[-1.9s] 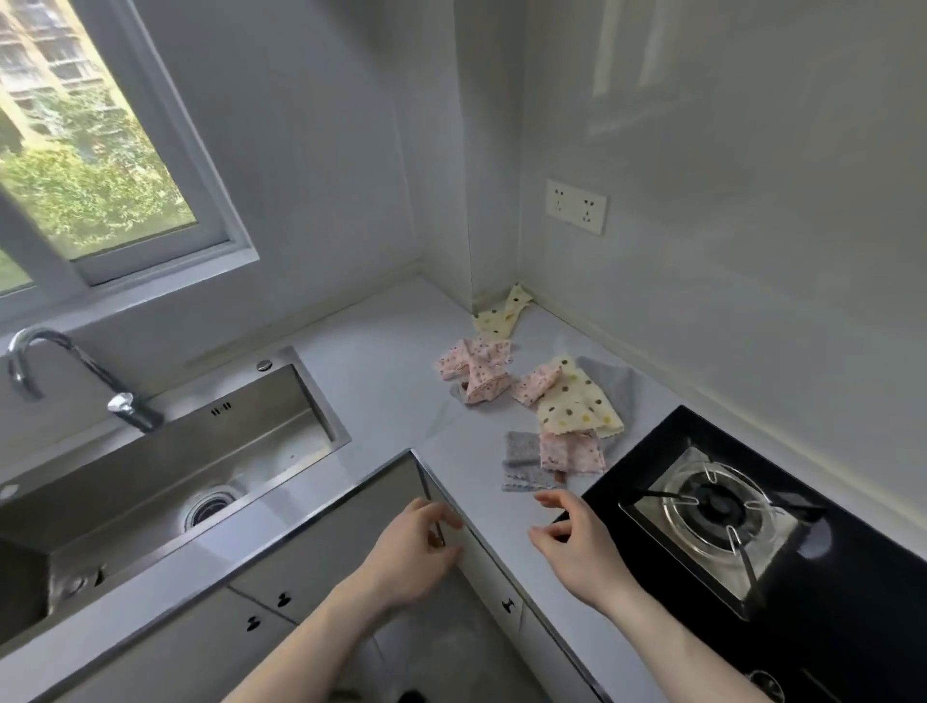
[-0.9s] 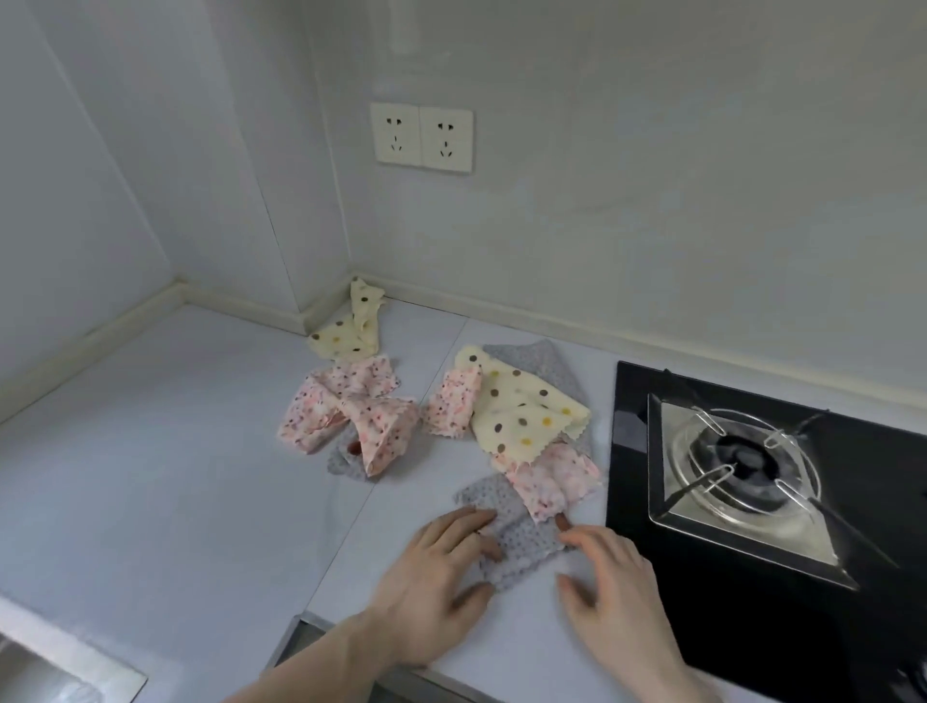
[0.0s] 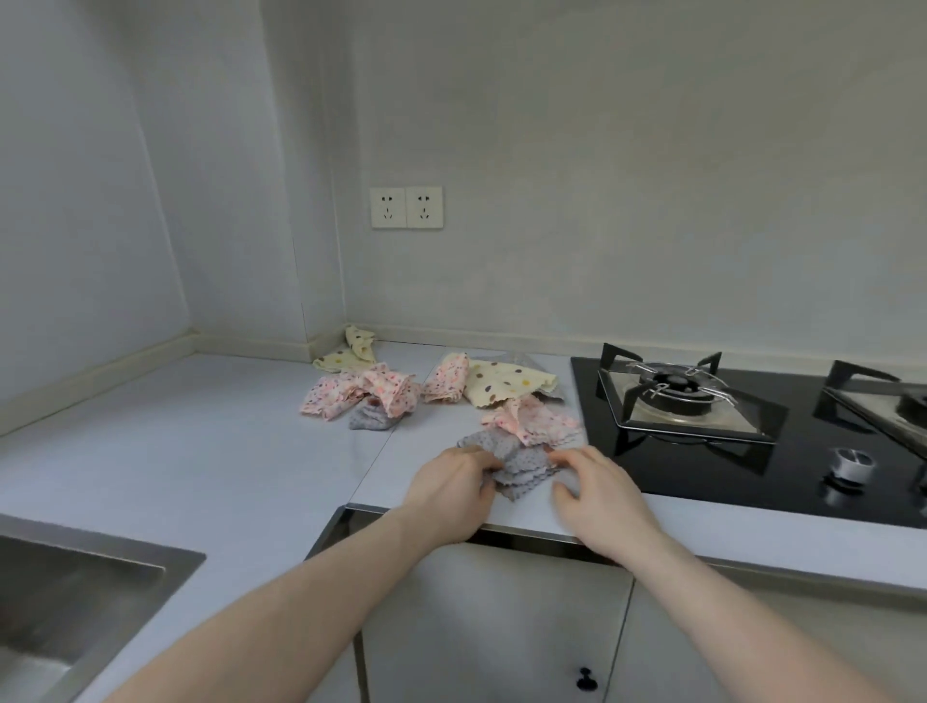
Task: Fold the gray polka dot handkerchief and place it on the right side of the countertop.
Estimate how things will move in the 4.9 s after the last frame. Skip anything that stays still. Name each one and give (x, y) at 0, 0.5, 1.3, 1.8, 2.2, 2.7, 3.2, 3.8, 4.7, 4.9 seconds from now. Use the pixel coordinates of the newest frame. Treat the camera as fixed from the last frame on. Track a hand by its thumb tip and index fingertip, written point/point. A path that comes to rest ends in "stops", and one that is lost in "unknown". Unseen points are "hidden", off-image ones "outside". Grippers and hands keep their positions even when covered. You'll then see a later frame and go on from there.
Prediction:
gray polka dot handkerchief: (514, 464) (469, 488) (464, 487) (467, 490) (469, 493) (474, 501) (465, 493) (457, 507) (395, 535) (375, 568)
left hand: (488, 475)/(501, 458) (427, 498)/(430, 498) (424, 502)/(442, 497) (438, 494)/(435, 495) (432, 485)/(432, 486) (412, 490)/(448, 498) (426, 476)/(431, 433) (434, 479)/(446, 400) (452, 420)/(451, 436) (462, 425)/(416, 445)
right hand: (557, 485)/(549, 459) (542, 490)/(511, 450) (501, 499)/(492, 489) (507, 475)/(502, 485) (514, 465)/(511, 476) (526, 458)/(525, 469) (507, 481)/(508, 485) (457, 465)/(472, 429) (489, 457)/(495, 453) (479, 490)/(469, 482)

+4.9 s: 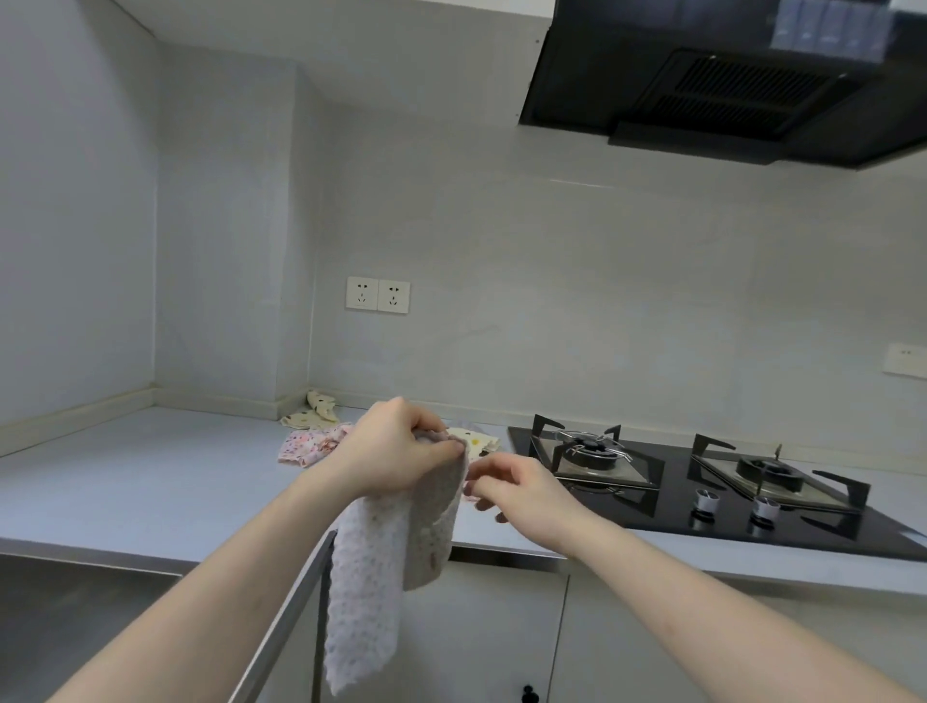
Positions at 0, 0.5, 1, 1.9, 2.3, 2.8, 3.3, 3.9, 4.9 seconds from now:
gray polka dot handkerchief: (388, 551) (412, 559) (466, 517) (424, 504) (421, 490) (434, 505) (435, 507) (432, 511) (438, 507)
left hand: (461, 439)/(429, 455) (450, 444)/(419, 456) (408, 436)/(397, 451) (353, 428)/(359, 422) (370, 444)/(372, 432) (374, 488)/(361, 508) (376, 495)/(363, 515) (386, 519)/(376, 526) (365, 495)/(364, 513)
right hand: (470, 484)/(461, 482) (484, 472)/(485, 483) (503, 436)/(508, 450) (487, 443)/(474, 432) (489, 450)/(474, 444) (510, 502)/(496, 509) (501, 501)/(494, 512) (467, 492)/(478, 482) (482, 467)/(495, 454)

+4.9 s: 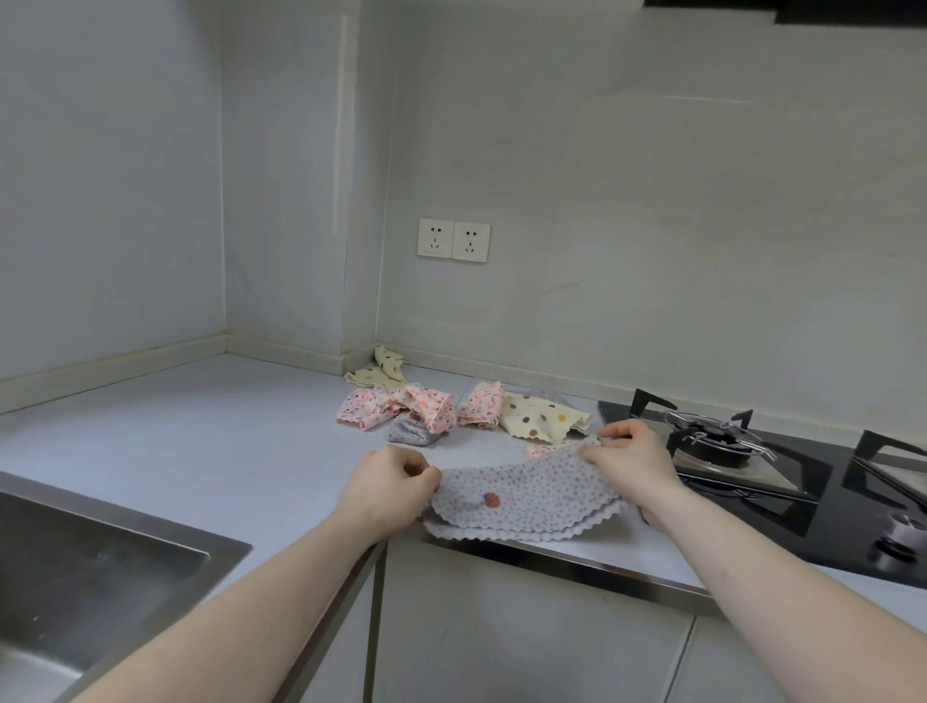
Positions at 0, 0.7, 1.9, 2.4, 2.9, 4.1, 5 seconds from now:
gray polka dot handkerchief: (521, 496) (472, 506) (476, 499) (474, 500) (479, 494) (480, 486) (474, 486)
left hand: (431, 473)/(430, 494) (418, 469)/(428, 464) (461, 485)/(445, 460) (447, 490)/(443, 467) (450, 473)/(443, 470) (443, 484)/(454, 478) (457, 482)/(427, 486)
right hand: (581, 450)/(598, 434) (467, 459)/(478, 434) (499, 485)/(509, 450) (500, 483)/(505, 478) (521, 489)/(505, 459) (522, 486)/(500, 474) (497, 490)/(510, 496)

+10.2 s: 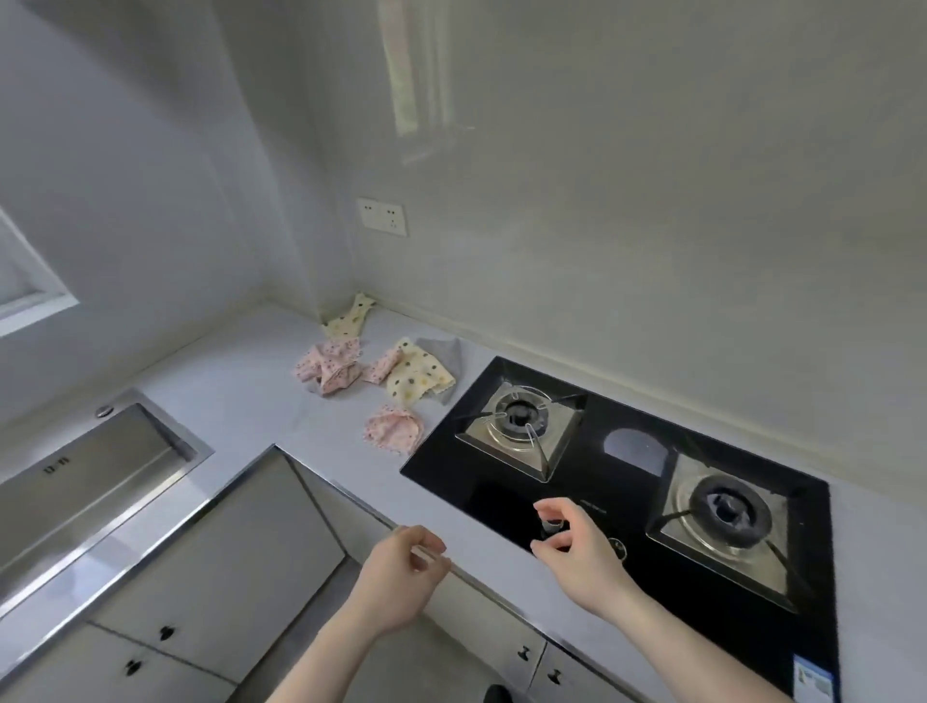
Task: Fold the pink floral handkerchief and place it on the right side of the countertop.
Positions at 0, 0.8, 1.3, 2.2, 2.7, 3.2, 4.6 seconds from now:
pink floral handkerchief: (394, 431) (394, 431) (394, 431) (383, 436) (327, 455) (268, 467) (331, 409)
left hand: (448, 557)/(444, 556) (363, 439)/(361, 427) (351, 439)/(365, 426) (332, 408)/(336, 408) (309, 415)/(305, 421) (266, 427)/(265, 428) (269, 381)/(274, 383)
right hand: (535, 541)/(534, 508) (410, 437)/(411, 420) (381, 425)/(390, 413) (398, 434)/(386, 432) (354, 459)/(340, 439) (270, 454)/(278, 445) (355, 412)/(359, 420)

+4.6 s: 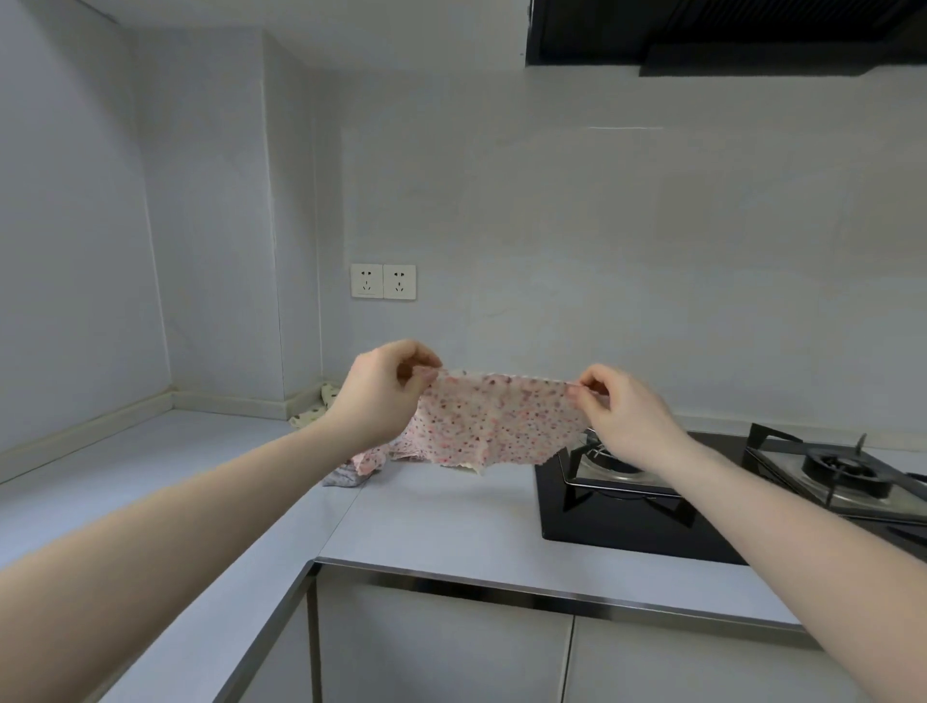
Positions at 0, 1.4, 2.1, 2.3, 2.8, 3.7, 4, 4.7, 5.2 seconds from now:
pink floral handkerchief: (492, 420) (477, 532) (487, 521) (478, 522) (450, 536) (449, 528) (447, 524) (448, 518) (440, 520)
left hand: (425, 370)/(436, 370) (411, 499)/(406, 495) (405, 504)/(406, 497) (406, 504)/(406, 497) (397, 501)/(404, 498) (416, 517)/(417, 503) (409, 506)/(418, 498) (408, 507)/(421, 515) (434, 520)/(423, 493)
right hand: (573, 387)/(576, 400) (536, 494)/(551, 483) (532, 472)/(536, 473) (493, 466)/(498, 465) (427, 505)/(430, 501) (474, 511)/(478, 475) (476, 507)/(473, 504) (493, 515)/(476, 519) (467, 518)/(474, 518)

